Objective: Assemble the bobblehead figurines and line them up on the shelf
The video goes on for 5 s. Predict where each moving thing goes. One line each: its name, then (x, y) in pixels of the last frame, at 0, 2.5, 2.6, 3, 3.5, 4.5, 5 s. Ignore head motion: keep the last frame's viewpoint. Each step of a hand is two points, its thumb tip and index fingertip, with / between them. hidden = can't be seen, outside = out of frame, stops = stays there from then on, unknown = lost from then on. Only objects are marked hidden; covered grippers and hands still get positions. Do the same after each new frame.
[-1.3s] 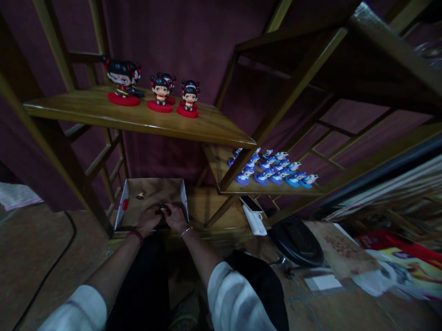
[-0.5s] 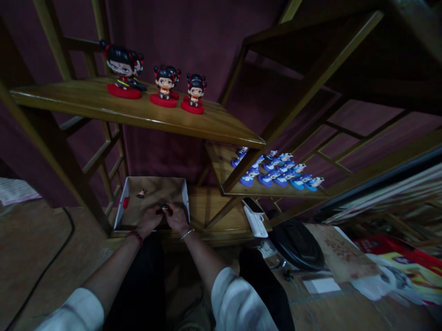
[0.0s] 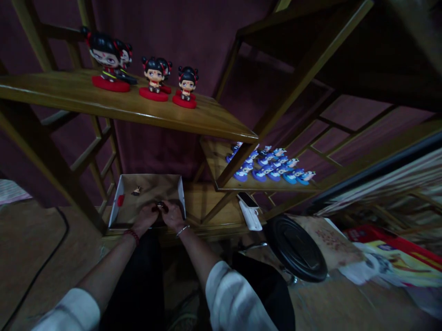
small black-haired bobblehead on red base: (160, 206) (156, 204) (155, 203) (153, 205) (148, 210) (161, 196) (180, 181)
left hand: (157, 211)/(160, 210) (152, 213)/(159, 205) (152, 213)/(158, 204) (151, 215)/(154, 210) (151, 219)/(150, 216) (158, 217)/(158, 198) (172, 204)/(167, 186)
right hand: (160, 207)/(159, 203) (156, 207)/(154, 200) (156, 207)/(153, 200) (154, 209)/(152, 200) (149, 213)/(147, 207) (154, 228)/(160, 196) (175, 218)/(178, 176)

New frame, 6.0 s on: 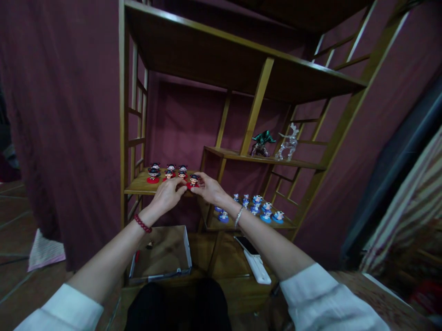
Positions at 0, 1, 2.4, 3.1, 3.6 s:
left hand: (186, 187)/(187, 185) (183, 184)/(186, 183) (182, 182)/(185, 183) (181, 203)/(186, 203) (168, 239)/(170, 236)
right hand: (191, 190)/(192, 176) (193, 183)/(196, 169) (192, 182)/(196, 168) (189, 177)/(185, 169) (168, 225)/(164, 225)

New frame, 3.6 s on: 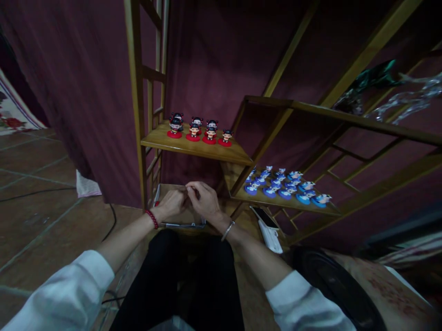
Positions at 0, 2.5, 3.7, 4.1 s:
left hand: (188, 201)/(190, 198) (171, 207)/(172, 208) (175, 202)/(176, 204) (176, 205)/(178, 205)
right hand: (190, 189)/(185, 188) (178, 213)/(175, 212) (178, 205)/(176, 207) (182, 205)/(179, 209)

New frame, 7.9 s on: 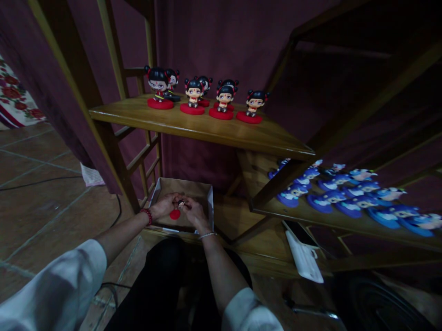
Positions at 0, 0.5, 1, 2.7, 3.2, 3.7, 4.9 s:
small black-haired bobblehead figurine: (181, 202) (183, 203) (183, 204) (184, 209) stops
left hand: (178, 206)/(184, 203) (180, 201)/(184, 199) (177, 204)/(183, 202) (181, 219)/(181, 212) (181, 218)/(181, 211) (181, 218)/(181, 208) (176, 221)/(181, 215)
right hand: (181, 207)/(181, 197) (182, 203)/(182, 200) (181, 205)/(184, 201) (182, 210)/(183, 206) unknown

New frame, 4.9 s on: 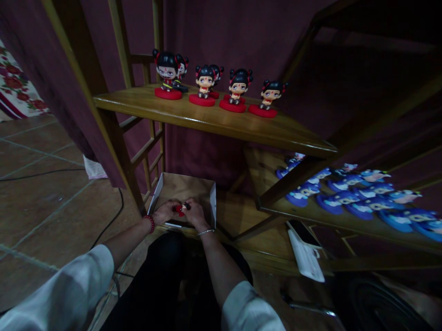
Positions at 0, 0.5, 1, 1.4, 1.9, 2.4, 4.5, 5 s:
small black-haired bobblehead figurine: (186, 207) (182, 207) (181, 208) (180, 208) (179, 208) (180, 208) (190, 200) (197, 197)
round red figurine base: (180, 210) (177, 210) (177, 211) (176, 210) (176, 210) (176, 211) (181, 205) (189, 203)
left hand: (179, 216)/(184, 211) (176, 216)/(180, 211) (175, 216)/(180, 212) (175, 215)/(179, 212) (175, 215)/(179, 211) (174, 214)/(179, 211) (188, 213)/(188, 209) (195, 216)/(195, 203)
right hand: (184, 209)/(184, 204) (182, 210)/(182, 204) (181, 210)/(181, 204) (181, 211)/(180, 205) (180, 212)/(180, 206) (179, 212)/(179, 206) (190, 206)/(187, 198) (198, 201)/(195, 190)

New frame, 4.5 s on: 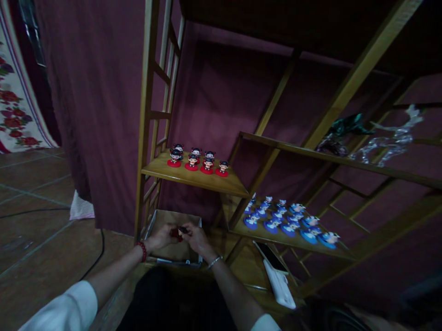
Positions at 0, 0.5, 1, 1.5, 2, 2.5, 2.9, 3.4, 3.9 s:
small black-haired bobblehead figurine: (182, 231) (189, 225) (192, 220) (194, 210) (200, 203) (201, 189) (197, 169) (189, 166) (186, 164)
round red figurine base: (175, 234) (184, 229) (190, 226) (193, 218) (200, 211) (201, 200) (197, 178) (189, 174) (185, 172)
left hand: (180, 242)/(180, 239) (188, 238)/(188, 230) (193, 234)/(191, 222) (196, 226)/(194, 215) (202, 220)/(199, 209) (196, 191)/(196, 188) (171, 159)/(176, 152) (176, 159)/(178, 147) (177, 157)/(179, 151)
right hand: (182, 235)/(179, 229) (189, 228)/(187, 221) (194, 224)/(191, 218) (196, 229)/(194, 214) (198, 226)/(197, 204) (198, 209)/(199, 190) (194, 184)/(199, 167) (187, 180)/(193, 167) (184, 177)/(191, 168)

